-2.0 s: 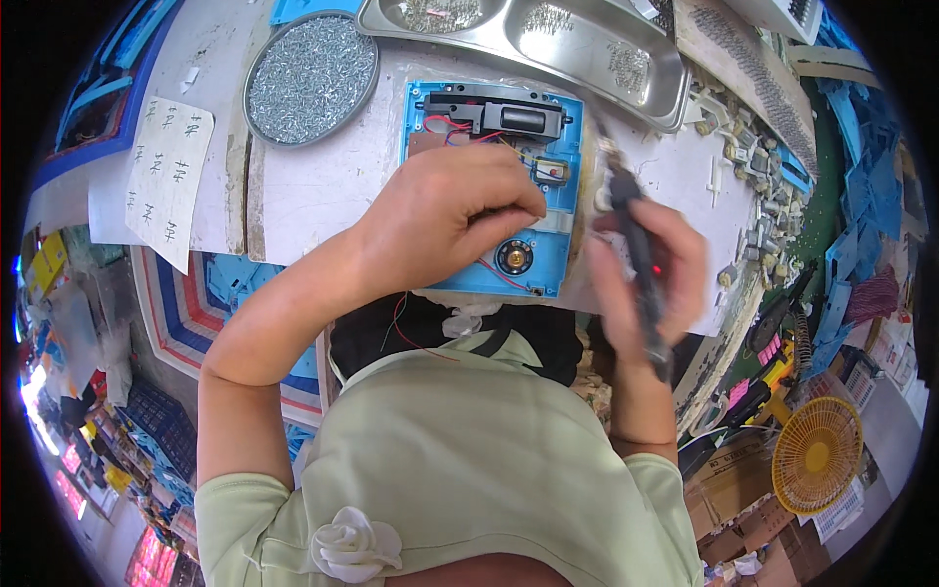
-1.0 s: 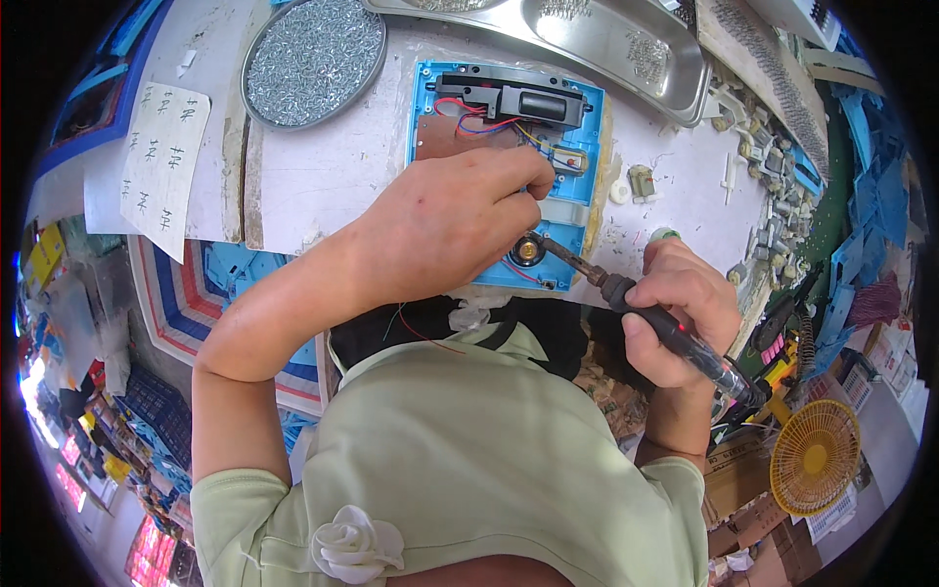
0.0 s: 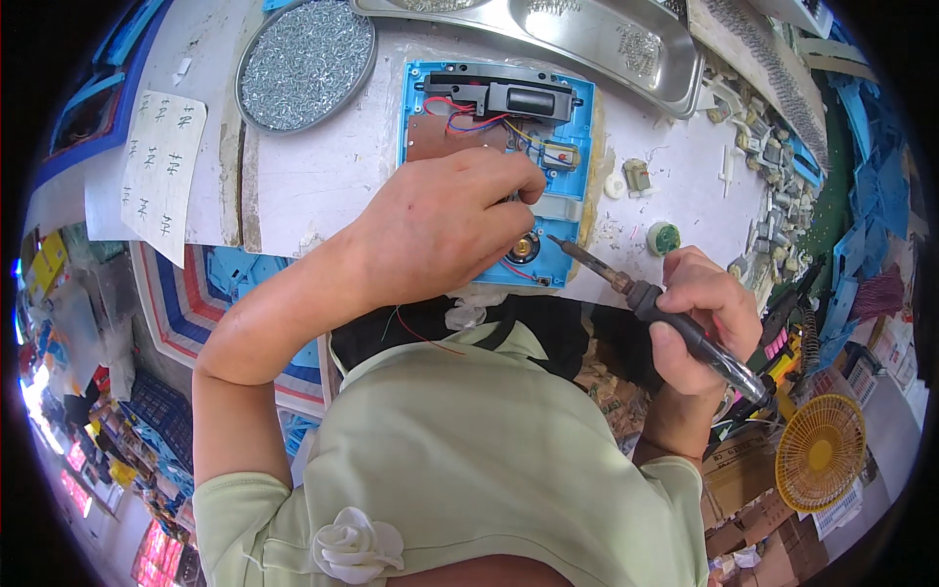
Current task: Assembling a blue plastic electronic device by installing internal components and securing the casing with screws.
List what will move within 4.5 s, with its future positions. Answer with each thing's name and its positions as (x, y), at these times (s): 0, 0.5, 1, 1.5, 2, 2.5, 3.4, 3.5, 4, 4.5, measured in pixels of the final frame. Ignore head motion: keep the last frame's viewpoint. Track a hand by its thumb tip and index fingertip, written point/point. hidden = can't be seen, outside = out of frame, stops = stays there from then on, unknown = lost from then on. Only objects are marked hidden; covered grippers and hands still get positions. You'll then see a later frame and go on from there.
black soldering iron: (668, 316) (653, 313) (663, 317) (718, 335) (784, 386) (794, 442) hidden hidden hidden hidden
left hand: (505, 235)/(516, 222) (500, 251)/(514, 228) (498, 250)/(520, 226) (493, 239)/(517, 222) (464, 225)/(508, 208) (443, 206)/(476, 189) (470, 216)/(480, 199) (475, 218)/(490, 199) (514, 182)/(545, 154) (515, 187)/(544, 158)
right hand: (653, 330)/(673, 298) (632, 321)/(649, 294) (650, 328)/(670, 299) (714, 349)/(736, 327) (788, 401)/(795, 383) (804, 438)/(800, 444) (594, 187)/(607, 175) (571, 168)/(595, 165) (574, 164)/(599, 166) (575, 165)/(601, 159)

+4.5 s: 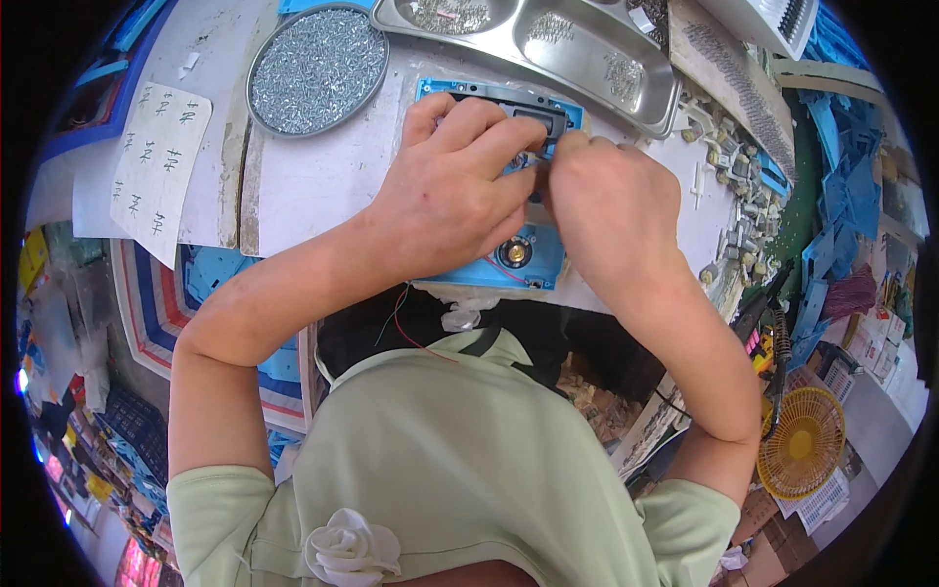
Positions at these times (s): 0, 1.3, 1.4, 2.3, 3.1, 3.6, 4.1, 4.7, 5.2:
blue plastic back cover: hidden hidden hidden (634, 92) (513, 178) (498, 183) stops
left hand: (508, 201)/(536, 174) (490, 203)/(522, 161) (478, 210)/(511, 165) (573, 170)/(582, 101) (457, 212)/(449, 102) (437, 225)/(426, 129) (414, 228)/(414, 164) (319, 79)/(307, 83) (412, 129)/(404, 121)
right hand: (561, 181)/(585, 176) (811, 170)/(817, 164) (802, 153)/(807, 142) (651, 216)/(725, 175) (566, 261)/(592, 201) (554, 258)/(564, 194) (551, 259)/(548, 194) (383, 63)/(381, 49) (456, 27)/(456, 16)

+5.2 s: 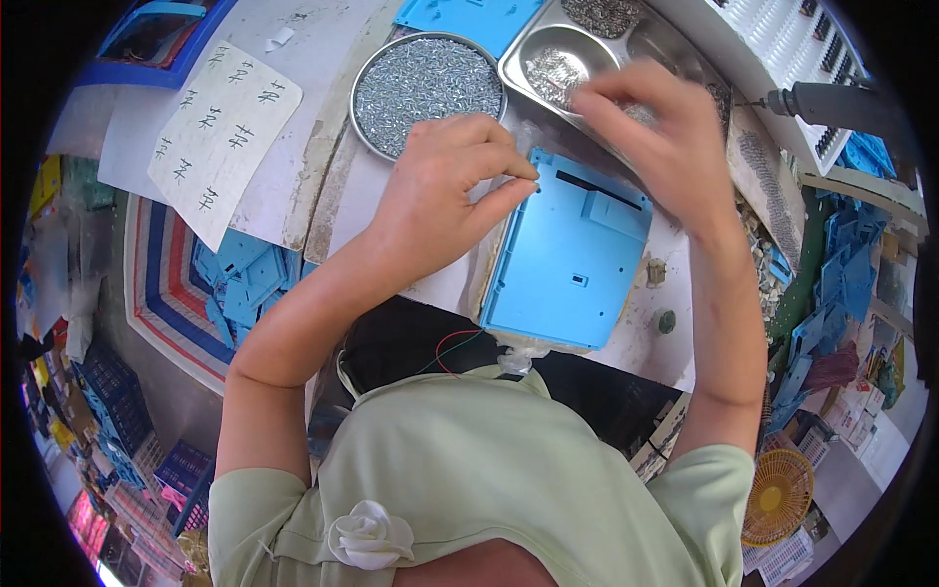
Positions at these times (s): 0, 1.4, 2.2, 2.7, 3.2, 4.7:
gray electric screwdriver: (842, 106) (842, 106) hidden hidden (806, 107) (755, 450)
left hand: (523, 191)/(519, 182) (413, 91)/(407, 83) (576, 314)/(594, 307) (524, 200)/(538, 178) (433, 99)/(432, 89) (523, 228)/(515, 213)
right hand: (584, 109)/(582, 97) (469, 48)/(471, 47) (623, 281)/(627, 262) (752, 268)/(768, 249) unknown

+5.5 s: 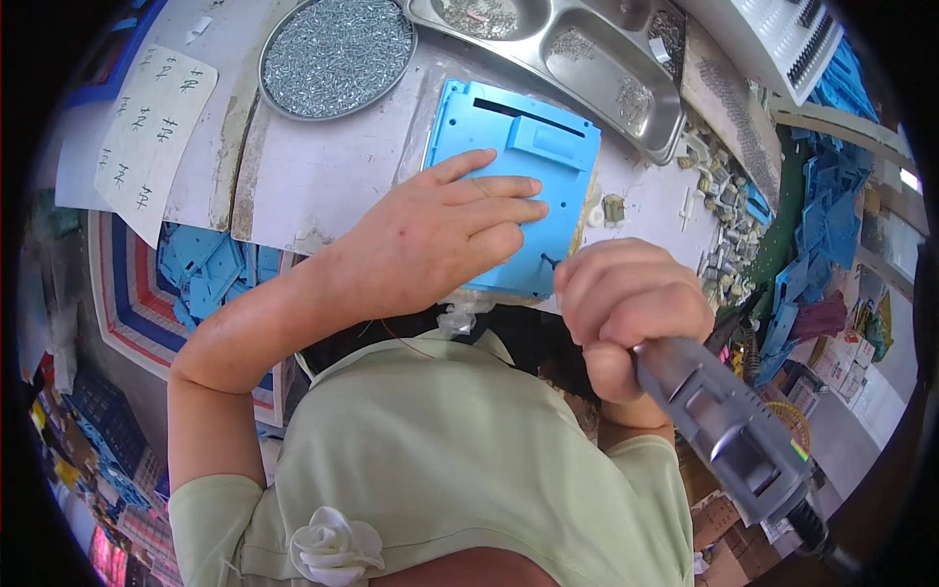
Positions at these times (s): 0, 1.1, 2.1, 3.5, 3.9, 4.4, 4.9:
gray electric screwdriver: (690, 396) (767, 147) (774, 229) (650, 61) (559, 37) (566, 218) (460, 350)
left hand: (490, 255)/(497, 244) (492, 264)/(494, 250) (467, 195)/(452, 179) (383, 130)/(378, 121) (426, 160)/(426, 146) (350, 73)/(337, 66) (359, 81)/(345, 72)
right hand: (588, 389)/(627, 340) (670, 111)/(673, 104) (832, 360)/(823, 239) (481, 59)/(515, 57) (630, 78)/outside (569, 292)/(520, 165) (324, 337)/(390, 264)

